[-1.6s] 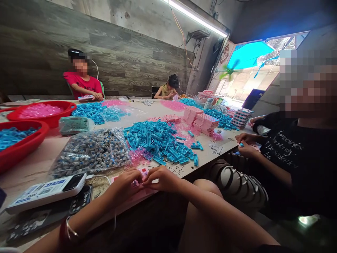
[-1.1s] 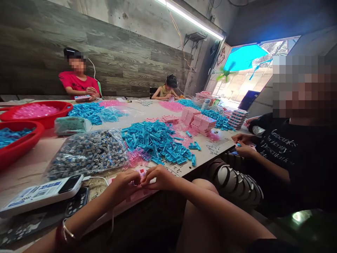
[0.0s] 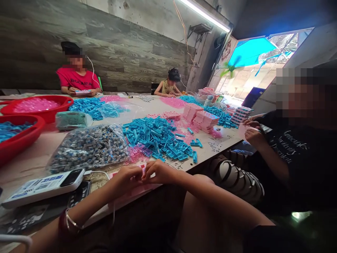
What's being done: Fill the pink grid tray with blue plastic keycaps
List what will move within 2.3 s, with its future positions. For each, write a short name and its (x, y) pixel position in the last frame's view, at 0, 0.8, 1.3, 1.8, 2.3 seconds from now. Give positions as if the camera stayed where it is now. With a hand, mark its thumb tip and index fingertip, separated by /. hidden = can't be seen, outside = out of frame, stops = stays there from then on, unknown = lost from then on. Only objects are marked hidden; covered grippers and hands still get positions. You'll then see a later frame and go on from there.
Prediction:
pink grid tray: (139, 176) (131, 181) stops
left hand: (143, 179)/(138, 183) (122, 156)/(123, 155) (105, 153)/(110, 151) (101, 155)/(106, 153) (104, 153)/(106, 153)
right hand: (142, 184)/(145, 185) (149, 161)/(143, 162) (148, 160)/(141, 162) (150, 163)/(144, 165) (151, 163)/(144, 165)

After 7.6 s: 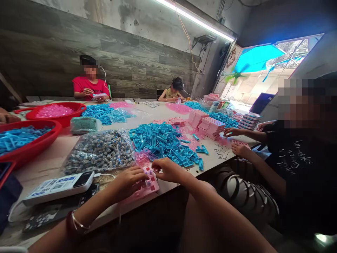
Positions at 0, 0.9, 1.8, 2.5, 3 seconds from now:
left hand: (144, 182)/(149, 181) (145, 181)/(151, 181) (144, 183)/(148, 182) (141, 190)/(144, 181) (145, 185)/(142, 183)
right hand: (156, 173)/(153, 171) (156, 173)/(153, 172) (152, 181)/(150, 178) (151, 185)/(147, 181) (146, 185)/(145, 185)

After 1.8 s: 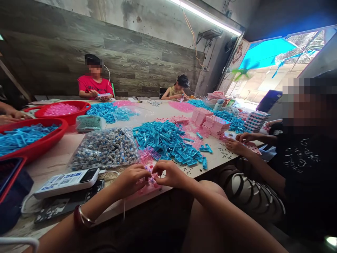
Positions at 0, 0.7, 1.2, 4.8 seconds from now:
left hand: (148, 180)/(151, 179) (145, 187)/(147, 178) (148, 182)/(145, 180) unknown
right hand: (156, 178)/(153, 175) (154, 182)/(150, 179) (150, 182)/(148, 182) (151, 184)/(154, 174)

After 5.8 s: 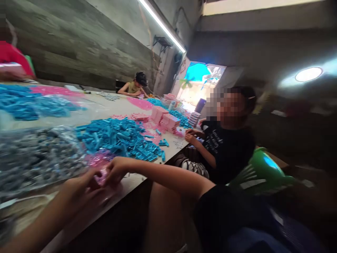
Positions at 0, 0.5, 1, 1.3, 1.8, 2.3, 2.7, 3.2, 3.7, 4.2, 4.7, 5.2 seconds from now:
pink grid tray: (103, 184) (93, 196) (90, 199) (89, 201) (92, 199) (75, 203) (75, 203) (75, 203) (87, 195) (88, 193) stops
right hand: (96, 196)/(103, 182) (87, 201)/(102, 182) (89, 200)/(101, 186) (91, 202)/(100, 187) (92, 202)/(98, 192) (86, 174)/(80, 173) (91, 165)/(80, 167) (94, 191)/(86, 191) (104, 187)/(96, 189) stops

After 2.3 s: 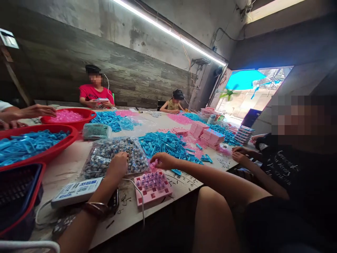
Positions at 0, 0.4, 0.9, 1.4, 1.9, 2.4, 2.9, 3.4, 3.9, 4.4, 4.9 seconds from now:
pink grid tray: (153, 188) (153, 188) (153, 188) (158, 185) stops
left hand: (128, 160)/(133, 159) (126, 163)/(132, 161) (140, 163)/(144, 161) (154, 188)/(159, 190) (155, 190)/(159, 192) (154, 187)/(158, 188) (155, 187)/(157, 187) (155, 188)/(156, 188) stops
right hand: (154, 170)/(151, 168) (156, 164)/(150, 164) (163, 184)/(159, 182) (168, 183)/(164, 182) stops

